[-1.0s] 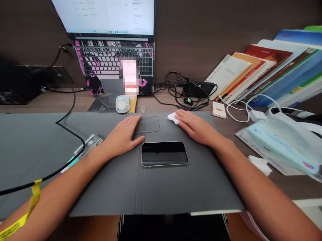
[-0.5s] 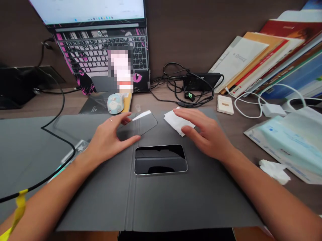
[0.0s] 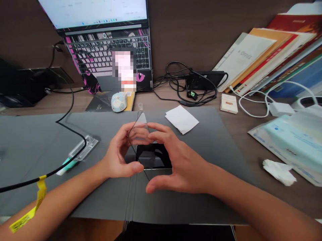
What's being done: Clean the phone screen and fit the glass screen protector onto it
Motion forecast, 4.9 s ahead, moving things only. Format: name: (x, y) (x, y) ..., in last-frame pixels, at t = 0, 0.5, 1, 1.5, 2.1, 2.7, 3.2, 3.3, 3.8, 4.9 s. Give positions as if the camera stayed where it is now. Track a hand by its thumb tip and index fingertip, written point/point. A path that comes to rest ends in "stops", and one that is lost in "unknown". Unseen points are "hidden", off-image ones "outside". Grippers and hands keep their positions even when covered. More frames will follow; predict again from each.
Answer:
clear glass screen protector: (143, 147) (158, 146) (157, 154) (157, 154) (158, 130) (182, 159) (188, 189) (186, 189) (162, 152) (157, 156)
left hand: (144, 171)/(144, 124) (125, 161)/(142, 126) (143, 175)/(151, 143) (144, 172)/(152, 142) (144, 151)/(146, 126) (148, 177)/(150, 132) (154, 183)/(157, 155) (153, 183)/(155, 154) (150, 163)/(146, 138) (146, 171)/(142, 148)
right hand: (145, 192)/(146, 137) (169, 161)/(156, 141) (171, 166)/(158, 148) (169, 164)/(154, 137) (194, 147)/(183, 102) (199, 172)/(155, 138) (170, 165)/(139, 158) (168, 162)/(139, 159) (174, 166)/(162, 127) (167, 167)/(154, 151)

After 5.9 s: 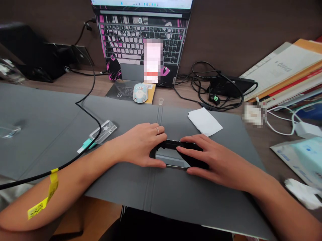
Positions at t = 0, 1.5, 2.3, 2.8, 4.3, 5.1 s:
left hand: (168, 167)/(161, 145) (166, 160)/(162, 145) (167, 160)/(162, 146) (167, 165)/(162, 145) stops
right hand: (190, 168)/(176, 150) (203, 180)/(194, 146) (202, 173)/(195, 147) (202, 173)/(195, 147) (202, 157)/(195, 162) (191, 154)/(185, 157)

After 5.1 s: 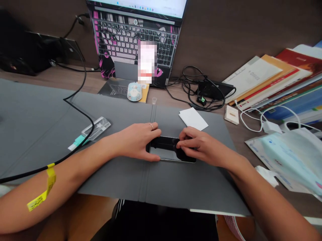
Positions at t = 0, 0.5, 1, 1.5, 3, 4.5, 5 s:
folded white wipe: (193, 119) (193, 119) (193, 119) (191, 120) (193, 153) (180, 144) (162, 144)
left hand: (159, 157)/(155, 141) (159, 157)/(156, 140) (159, 158)/(156, 140) (160, 158)/(156, 141) (157, 163)/(156, 140) (159, 166)/(156, 139) (160, 128)/(149, 132)
right hand: (182, 147)/(177, 151) (159, 147)/(157, 152) (185, 124)/(174, 121) (185, 125)/(183, 124) (188, 149)/(189, 156) (161, 185)/(167, 139) (141, 189)/(149, 140)

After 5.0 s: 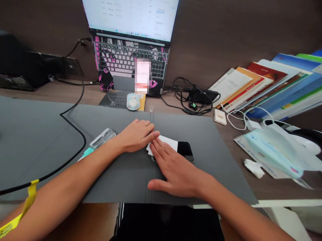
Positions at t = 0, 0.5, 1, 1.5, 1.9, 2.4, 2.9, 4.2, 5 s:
folded white wipe: (163, 147) (187, 161) (190, 152) (169, 151) (162, 145) (168, 146) (186, 150) (162, 145) (174, 161)
left hand: (159, 132)/(150, 137) (159, 136)/(152, 142) (161, 138)/(157, 142) (158, 131)/(162, 130) (153, 122)/(160, 125) (152, 124)/(159, 123) (153, 127)/(159, 123) (155, 126)/(158, 132) (159, 142)/(160, 143)
right hand: (147, 189)/(150, 145) (168, 205)/(170, 156) (167, 183)/(174, 146) (151, 176)/(160, 137) (135, 162)/(151, 133) (149, 165)/(155, 132) (167, 174)/(169, 137) (140, 174)/(148, 132) (165, 155)/(165, 158)

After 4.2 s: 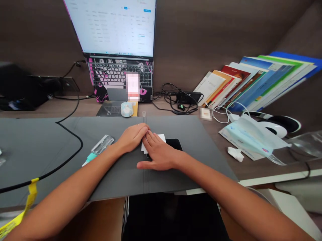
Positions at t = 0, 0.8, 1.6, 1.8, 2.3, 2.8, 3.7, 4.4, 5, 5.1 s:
folded white wipe: (153, 143) (164, 156) (154, 149) (171, 148) (160, 147) (174, 145) (173, 154) (163, 156) (170, 151) (166, 151)
left hand: (146, 128)/(150, 133) (152, 141)/(154, 143) (148, 132)/(146, 138) (148, 132)/(145, 138) (148, 131)/(149, 132) (147, 130)/(145, 136) (147, 133)/(143, 140) (147, 135)/(143, 142) stops
right hand: (136, 169)/(141, 134) (158, 152)/(159, 155) (148, 145)/(149, 149) (162, 144)/(164, 147) (153, 142)/(155, 145) (165, 141)/(168, 145) (164, 151)/(169, 157) (156, 154)/(160, 158) (164, 148)/(165, 152) (159, 147)/(160, 150)

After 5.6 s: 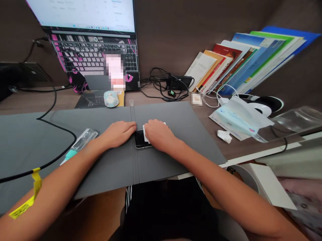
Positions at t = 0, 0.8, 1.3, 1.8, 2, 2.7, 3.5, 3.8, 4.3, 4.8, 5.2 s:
folded white wipe: (154, 133) (149, 130) (162, 128) (175, 136) (174, 139) (146, 138) (152, 140) (148, 139) (144, 140) (147, 139) (154, 135)
right hand: (149, 131)/(149, 133) (144, 130)/(143, 131) (157, 127)/(156, 129) (173, 137)/(172, 141) (173, 139)/(171, 144) (140, 137)/(146, 142) (146, 140)/(153, 145) (144, 139)/(149, 145) (139, 138)/(144, 144) (142, 137)/(147, 143) (145, 133)/(151, 139)

